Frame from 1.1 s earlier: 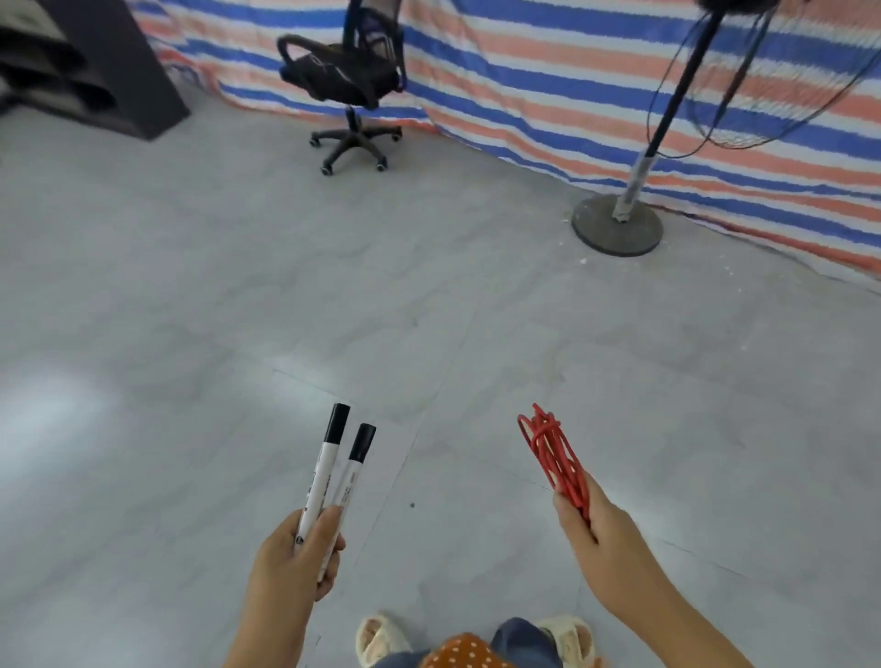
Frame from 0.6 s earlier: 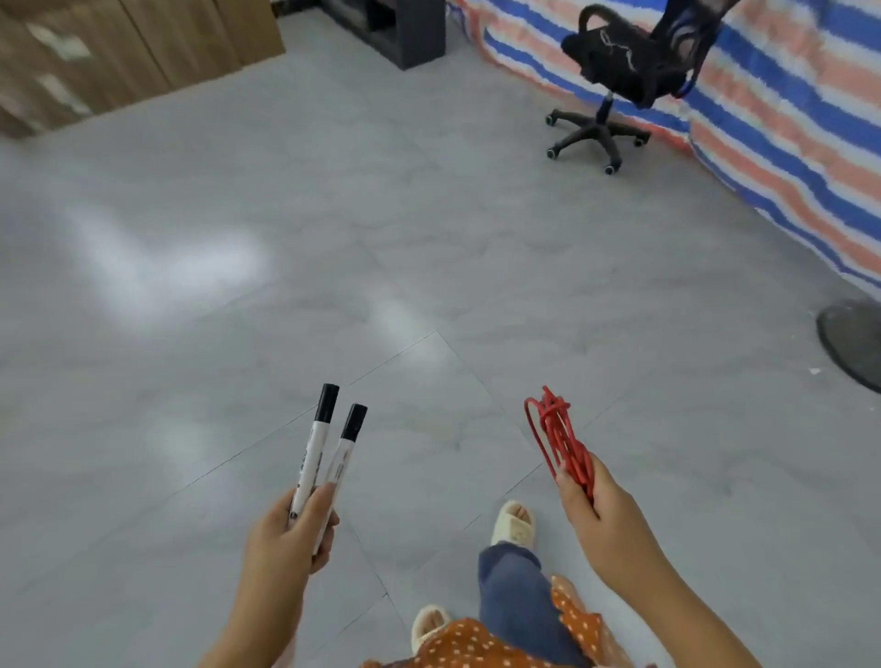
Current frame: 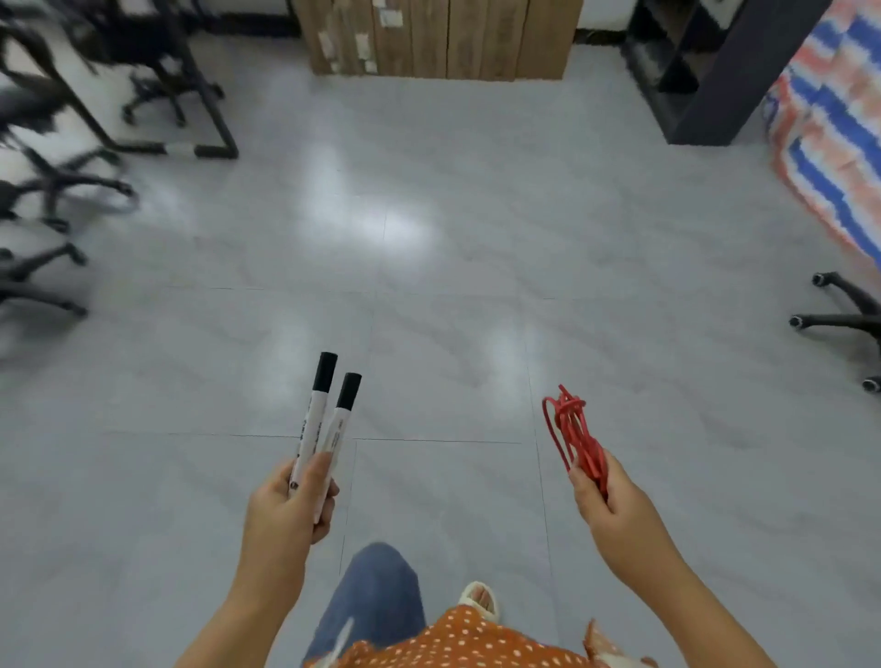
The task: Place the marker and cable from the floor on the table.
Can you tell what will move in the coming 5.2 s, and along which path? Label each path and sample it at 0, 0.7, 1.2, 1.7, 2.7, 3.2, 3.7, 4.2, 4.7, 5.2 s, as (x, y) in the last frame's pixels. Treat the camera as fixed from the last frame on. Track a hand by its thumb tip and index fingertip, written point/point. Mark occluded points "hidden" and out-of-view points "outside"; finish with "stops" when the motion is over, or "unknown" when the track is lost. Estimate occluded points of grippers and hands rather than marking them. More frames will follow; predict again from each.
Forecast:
pair of white markers with black caps: (322, 434) (183, 180) (191, 89) (163, 25) outside outside outside outside outside outside
coiled red cable: (577, 439) (361, 173) (324, 83) (278, 8) outside outside outside outside outside outside
left hand: (324, 447)/(333, 481) (177, 177)/(197, 212) (187, 85)/(202, 115) (161, 22)/(174, 42) outside outside outside outside outside outside
right hand: (568, 466)/(561, 466) (357, 186)/(353, 193) (323, 91)/(319, 95) (280, 15)/(279, 18) outside outside outside outside outside outside

